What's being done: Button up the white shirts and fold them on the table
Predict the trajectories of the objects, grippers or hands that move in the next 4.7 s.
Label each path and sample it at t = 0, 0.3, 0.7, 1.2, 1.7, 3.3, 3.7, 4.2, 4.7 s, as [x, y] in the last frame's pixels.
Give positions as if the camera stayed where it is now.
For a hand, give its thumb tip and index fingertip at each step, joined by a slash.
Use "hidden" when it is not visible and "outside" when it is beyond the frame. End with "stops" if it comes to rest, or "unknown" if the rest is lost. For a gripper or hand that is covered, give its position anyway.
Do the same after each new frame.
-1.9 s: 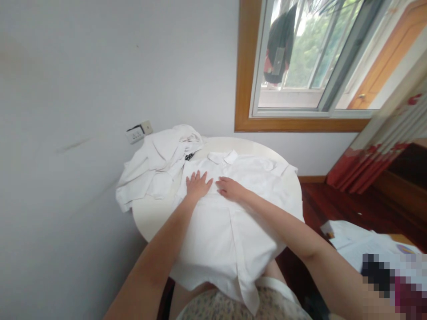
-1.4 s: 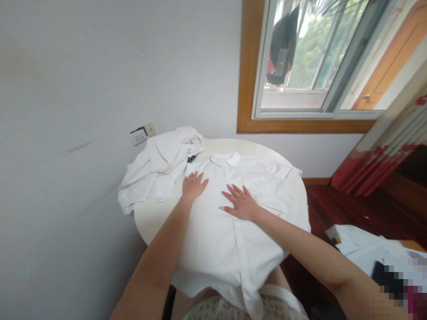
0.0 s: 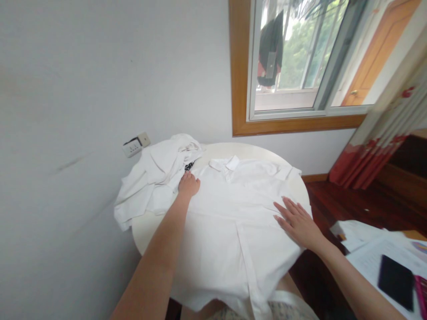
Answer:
left hand: [197, 180]/[193, 174] [196, 177]/[193, 173] [221, 192]/[217, 183] [219, 195]/[217, 186] [217, 194]/[212, 185] [228, 191]/[227, 183] stops
right hand: [278, 220]/[275, 205] [277, 218]/[275, 204] [280, 217]/[276, 203] [236, 197]/[232, 187] [221, 204]/[221, 191] [245, 196]/[242, 192] [281, 166]/[281, 167] [288, 167]/[292, 167] [290, 160]/[292, 163]

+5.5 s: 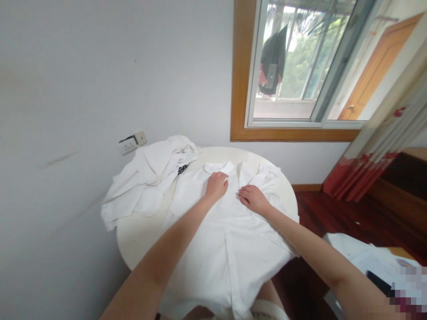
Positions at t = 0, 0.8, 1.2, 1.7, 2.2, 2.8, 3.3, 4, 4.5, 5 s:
white collared shirt: [228, 231] [227, 217] [227, 221] [225, 225] [226, 230] [225, 230] [225, 229] [227, 229] [228, 231] [228, 233]
left hand: [227, 180]/[229, 177] [260, 162]/[260, 162] [234, 164]/[239, 162] [188, 194]/[194, 188] unknown
right hand: [239, 197]/[239, 196] [245, 193]/[243, 198] [259, 179]/[257, 176] [262, 181]/[259, 174] [257, 178]/[256, 177] [244, 173]/[246, 171] [252, 165]/[252, 167] [264, 171]/[268, 176] [266, 184]/[270, 186] [215, 217]/[212, 206]

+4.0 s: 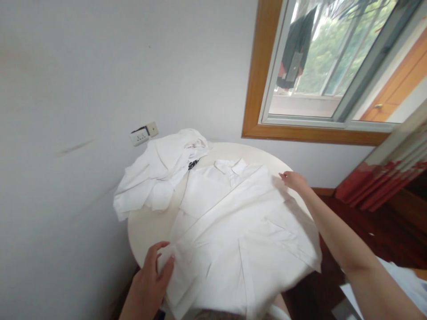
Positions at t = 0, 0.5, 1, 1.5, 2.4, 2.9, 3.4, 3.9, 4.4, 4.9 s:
white collared shirt: [239, 234] [240, 236] [240, 239] [239, 244] [240, 240] [240, 238] [237, 237] [239, 237] stops
left hand: [173, 256]/[168, 246] [173, 255]/[169, 239] [177, 258]/[169, 234] [210, 246]/[215, 234] [217, 259]/[226, 239] [217, 259]/[226, 239] unknown
right hand: [280, 174]/[283, 179] [281, 188]/[285, 190] [227, 221]/[223, 207] [223, 240]/[219, 210] [240, 206]/[236, 193] [250, 186]/[250, 178] [255, 177]/[257, 171] [255, 174]/[259, 168] [258, 172]/[260, 164] [231, 224]/[227, 207]

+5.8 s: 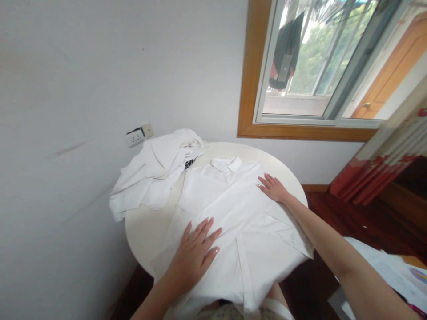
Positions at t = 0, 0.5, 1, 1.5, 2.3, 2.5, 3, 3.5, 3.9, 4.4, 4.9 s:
white collared shirt: [236, 230] [235, 231] [231, 230] [233, 227] [233, 229] [234, 230] [234, 230] [234, 234] [233, 237] stops
right hand: [260, 187]/[260, 178] [262, 178]/[264, 172] [263, 171]/[263, 168] [263, 168]/[264, 169] [256, 168]/[257, 162] [256, 168]/[255, 165] [263, 161]/[262, 162] [284, 181]/[282, 179] [289, 204]/[284, 202] [272, 211]/[263, 202] [260, 219]/[245, 209]

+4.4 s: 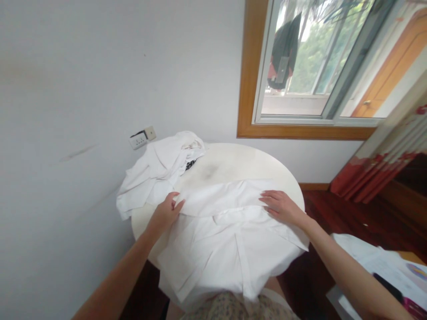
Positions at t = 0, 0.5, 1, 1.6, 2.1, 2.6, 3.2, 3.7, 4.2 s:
white collared shirt: [234, 235] [233, 235] [233, 235] [232, 238] [234, 238] [233, 234] [232, 216] stops
left hand: [184, 201]/[180, 196] [186, 195]/[186, 193] [186, 199]/[187, 194] [182, 208]/[183, 201] [187, 185]/[183, 186] [188, 177]/[187, 177] [194, 166]/[189, 162] [191, 168]/[191, 164] [193, 171]/[191, 164]
right hand: [269, 208]/[260, 200] [257, 215]/[243, 207] [260, 207]/[248, 202] [264, 229]/[253, 219] [272, 173]/[277, 182] [271, 170]/[274, 176] [265, 159]/[265, 164] [265, 162]/[266, 165] [267, 167]/[269, 166]

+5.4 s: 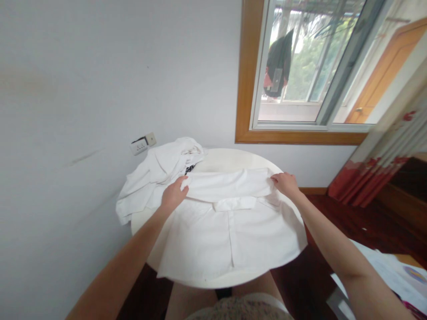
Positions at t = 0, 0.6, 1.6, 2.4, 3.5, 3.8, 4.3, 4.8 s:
left hand: [187, 187]/[186, 178] [208, 181]/[211, 179] [201, 179]/[201, 175] [191, 174]/[189, 176] [188, 173]/[187, 176] [202, 171]/[201, 167] [220, 182]/[219, 176] [213, 182]/[211, 176]
right hand: [274, 179]/[271, 179] [252, 175]/[249, 172] [263, 174]/[264, 171] [263, 169]/[265, 170] [267, 170]/[268, 171] [252, 167]/[251, 163] [227, 179]/[230, 173] [249, 175]/[253, 170]

